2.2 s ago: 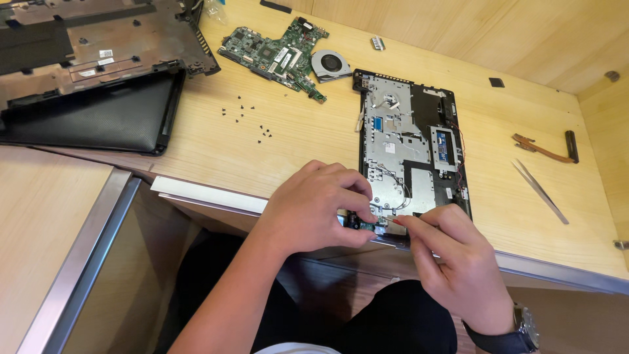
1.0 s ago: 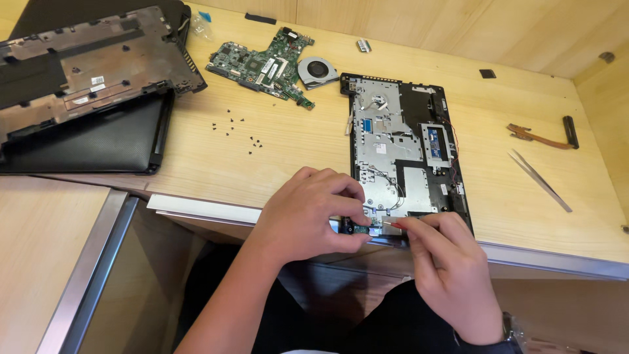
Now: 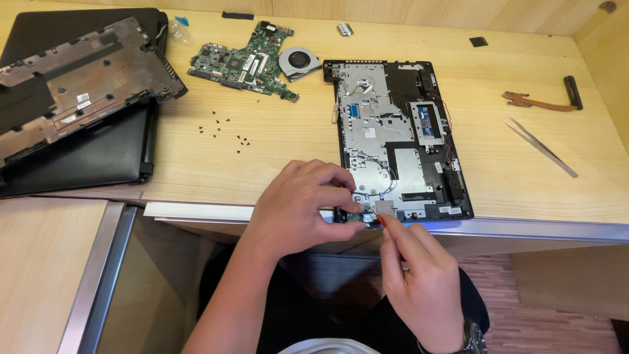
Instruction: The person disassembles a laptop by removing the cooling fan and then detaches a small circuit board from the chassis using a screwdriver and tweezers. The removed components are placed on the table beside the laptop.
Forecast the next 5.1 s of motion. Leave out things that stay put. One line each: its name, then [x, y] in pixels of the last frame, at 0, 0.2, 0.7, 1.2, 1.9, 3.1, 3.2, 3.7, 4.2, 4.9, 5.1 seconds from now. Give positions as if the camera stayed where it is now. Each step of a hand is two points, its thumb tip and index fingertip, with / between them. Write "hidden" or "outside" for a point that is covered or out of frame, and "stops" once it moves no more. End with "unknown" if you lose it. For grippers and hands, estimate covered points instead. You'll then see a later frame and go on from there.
small red screwdriver: [383, 222] [383, 222] [405, 210] [433, 215] [434, 206] [408, 191] [399, 190] [389, 195] [378, 201] [382, 201] [383, 200]
left hand: [360, 224]/[354, 215] [360, 225]/[354, 216] [363, 204]/[351, 206] [372, 212]/[365, 220] [357, 244]/[359, 213] [359, 229]/[361, 213] stops
right hand: [389, 234]/[379, 216] [390, 233]/[379, 217] [411, 222]/[404, 205] [440, 226]/[430, 208] [440, 218]/[432, 200] [404, 192]/[404, 187] [398, 189]/[398, 186] [380, 201]/[377, 197] [384, 198]/[381, 190] [395, 197]/[377, 201] [396, 204]/[373, 201]

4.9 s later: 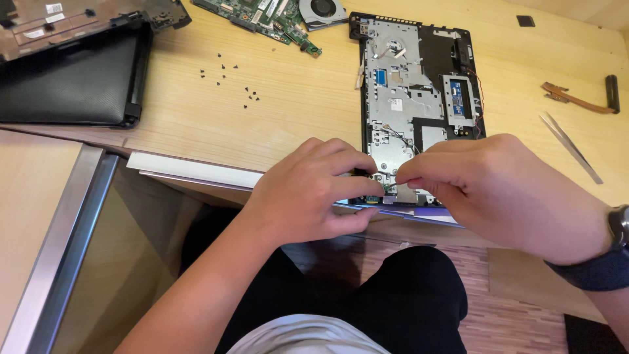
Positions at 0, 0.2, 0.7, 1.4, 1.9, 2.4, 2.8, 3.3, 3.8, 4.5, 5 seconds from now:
small red screwdriver: [409, 182] [410, 181] [398, 182] [422, 176] [395, 184] [401, 180] [407, 176] [420, 189] [424, 182] [447, 175] [427, 175]
right hand: [425, 180]/[404, 182] [424, 188]/[398, 181] [409, 178]/[411, 176] [410, 181]/[397, 175] [411, 169]/[392, 174] [433, 181]/[423, 203] [452, 186]/[415, 186] [429, 178]/[416, 168] [436, 182]/[429, 181] [474, 165]/[451, 172] [436, 160]/[418, 178]

